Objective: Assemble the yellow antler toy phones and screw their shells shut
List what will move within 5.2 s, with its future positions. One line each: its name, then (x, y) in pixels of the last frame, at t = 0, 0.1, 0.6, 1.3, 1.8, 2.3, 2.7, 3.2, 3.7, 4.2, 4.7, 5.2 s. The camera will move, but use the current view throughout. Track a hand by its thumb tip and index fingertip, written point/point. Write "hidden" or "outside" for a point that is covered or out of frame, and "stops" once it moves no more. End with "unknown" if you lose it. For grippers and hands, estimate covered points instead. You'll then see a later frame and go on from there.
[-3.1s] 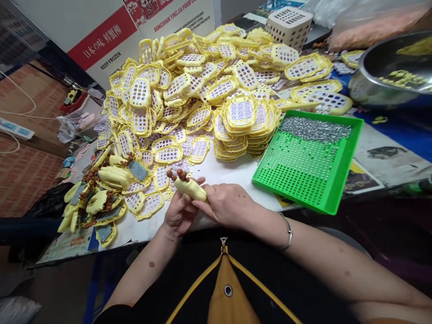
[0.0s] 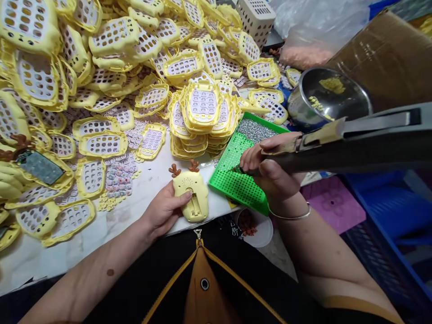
yellow antler toy phone: (191, 195) (192, 196) (192, 198) (190, 212) (188, 214) (188, 212) (188, 210) (189, 207) (189, 213) (189, 217) (187, 217) (187, 220)
grey electric screwdriver: (344, 147) (342, 145) (344, 150) (329, 209) (319, 192) (317, 203) (371, 158) (339, 141) (328, 142) (316, 198) (303, 174) (296, 204)
left hand: (196, 193)/(194, 181) (197, 195)/(196, 182) (194, 194)/(195, 181) (198, 208)/(197, 194) (196, 208)/(198, 194) (195, 207)/(196, 193) (195, 201)/(195, 189) (195, 200)/(196, 187) (196, 205)/(198, 194) (199, 209)/(199, 200) (195, 210)/(196, 202) (197, 213)/(196, 210)
right hand: (261, 164)/(265, 147) (259, 162)/(262, 146) (260, 165)/(264, 150) (255, 256)/(254, 220) (213, 227)/(215, 205) (204, 220)/(214, 213) (271, 185)/(281, 170) (252, 158)/(257, 149) (248, 160)/(255, 151) (209, 247)/(211, 228) (201, 230)/(212, 217) (177, 235)/(188, 224)

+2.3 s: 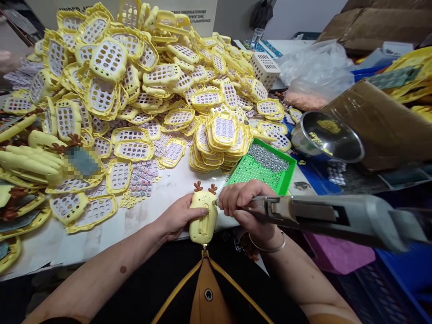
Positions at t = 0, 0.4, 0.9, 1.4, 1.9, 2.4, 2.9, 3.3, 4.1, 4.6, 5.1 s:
yellow antler toy phone: (203, 216) (203, 214) (205, 212) (205, 217) (205, 220) (203, 220) (202, 223) (202, 223) (199, 205) (196, 200) (193, 199)
grey electric screwdriver: (321, 214) (364, 185) (337, 169) (330, 170) (317, 213) (303, 193) (296, 215) (301, 219) (336, 168) (358, 181) (331, 234)
left hand: (212, 211)/(211, 200) (211, 206)/(210, 197) (212, 205)/(211, 196) (213, 209)/(213, 201) (215, 213)/(213, 207) (213, 213)/(211, 208) (214, 216)/(210, 215) (214, 217)/(209, 215) (204, 195)/(198, 180) (199, 195)/(198, 185) (196, 192)/(195, 185)
right hand: (230, 214)/(240, 208) (286, 190)/(293, 179) (267, 172)/(271, 166) (264, 174)/(269, 167) (243, 224)/(248, 207) (240, 210)/(247, 202) (211, 220)/(222, 211) (208, 225)/(223, 216) (270, 170)/(274, 165) (285, 178)/(289, 173) (268, 242)/(270, 225)

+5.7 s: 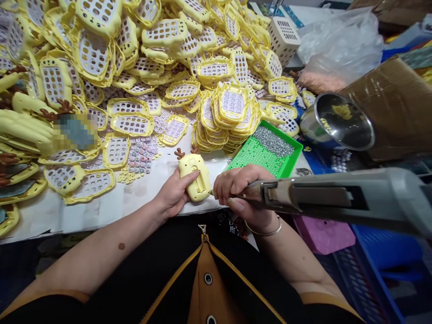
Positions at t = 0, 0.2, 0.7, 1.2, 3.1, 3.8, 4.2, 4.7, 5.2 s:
yellow antler toy phone: (194, 177) (195, 177) (194, 175) (194, 175) (182, 203) (155, 214) (149, 203) (182, 202) (181, 206)
grey electric screwdriver: (321, 197) (331, 208) (353, 147) (339, 146) (422, 316) stops
left hand: (201, 171)/(197, 162) (202, 171)/(196, 162) (201, 170)/(194, 159) (200, 170)/(193, 160) (177, 218)/(187, 187) (145, 236)/(153, 199) (162, 213)/(163, 195) (176, 208)/(180, 193) (179, 210)/(186, 199)
right hand: (222, 205)/(236, 196) (242, 208)/(252, 200) (274, 150)/(280, 145) (262, 151)/(267, 146) (210, 252)/(211, 205) (167, 231)/(167, 209) (175, 213)/(180, 187) (193, 206)/(198, 182) (186, 210)/(180, 200)

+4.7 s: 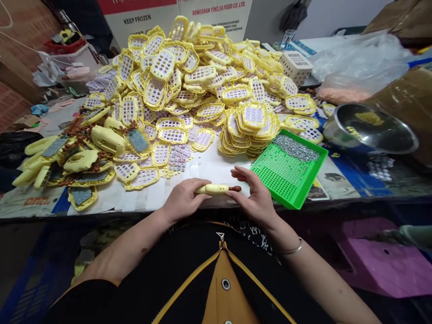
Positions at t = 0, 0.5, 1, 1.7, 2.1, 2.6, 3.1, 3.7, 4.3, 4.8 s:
yellow antler back shell with circuit board: (138, 141) (138, 141) (138, 141) (132, 136) (186, 154) (184, 176) (165, 170) (177, 179) (182, 179) (191, 174)
yellow front shell with keypad: (203, 139) (203, 139) (203, 139) (203, 139) (203, 139) (203, 139) (206, 146) (198, 178) stops
left hand: (209, 195)/(212, 183) (211, 197)/(216, 191) (115, 206)/(115, 191) (145, 149)/(138, 126) (189, 173)/(186, 148) (186, 171)/(194, 169) (154, 159)/(172, 153) (163, 166)/(187, 161) (184, 171)/(189, 162) (201, 175)/(197, 162)
right hand: (225, 190)/(228, 172) (218, 196)/(214, 186) (194, 214)/(187, 206) (168, 175)/(168, 175) (192, 148)/(188, 150) (216, 151)/(215, 155) (206, 158)/(204, 162) (213, 175)/(195, 173) (196, 193)/(194, 168) (191, 197)/(191, 167)

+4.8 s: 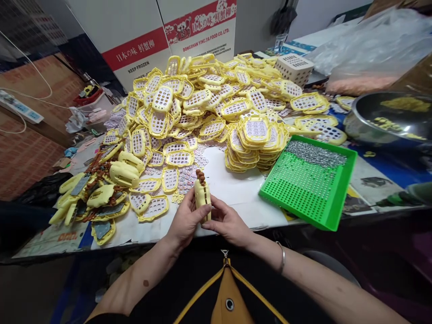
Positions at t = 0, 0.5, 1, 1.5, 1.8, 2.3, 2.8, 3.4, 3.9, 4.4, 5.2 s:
yellow antler back shell with circuit board: (200, 200) (206, 208) (210, 199) (215, 198) (214, 194) (210, 194) (213, 199) (215, 199) (235, 199) (231, 196) (222, 204)
yellow front shell with keypad: (207, 201) (212, 210) (208, 211) (211, 210) (206, 203) (201, 202) (202, 205) (202, 205) (225, 203) (227, 201) (222, 208)
left hand: (210, 203)/(205, 187) (201, 197)/(204, 187) (203, 197)/(206, 188) (212, 204)/(206, 193) (201, 198)/(197, 187) (193, 195)/(195, 187) (192, 192)/(198, 189) (187, 189)/(192, 182) (229, 207)/(230, 195) (224, 205)/(231, 196) (218, 211)/(224, 201)
right hand: (203, 228)/(200, 192) (215, 228)/(198, 208) (210, 210)/(210, 214) (219, 207)/(215, 199) (213, 206)/(210, 191) (208, 212)/(214, 204) (209, 217)/(220, 208) (215, 221)/(223, 211) (228, 203)/(229, 190) (225, 198)/(234, 201) (224, 208)/(224, 203)

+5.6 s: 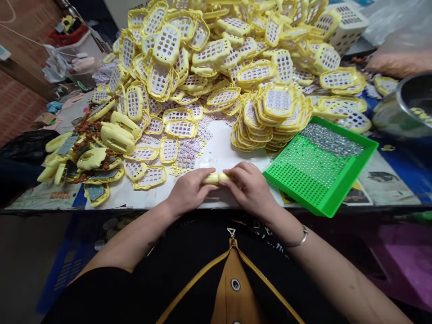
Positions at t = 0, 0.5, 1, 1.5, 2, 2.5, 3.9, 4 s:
yellow antler back shell with circuit board: (216, 178) (215, 180) (215, 175) (223, 157) (232, 169) (247, 176) stops
yellow front shell with keypad: (216, 182) (215, 182) (215, 178) (223, 161) (231, 172) (246, 179) stops
left hand: (212, 183)/(216, 171) (208, 184)/(213, 176) (206, 184)/(213, 175) (225, 165)/(224, 157) (236, 164)/(232, 156) (253, 164)/(249, 161) (257, 165)/(253, 163) (257, 167)/(254, 163)
right hand: (223, 178)/(224, 176) (218, 184)/(220, 175) (214, 178)/(216, 172) (239, 179)/(232, 163) (236, 184)/(229, 173) outside (329, 138)/(345, 123) (325, 138)/(337, 124)

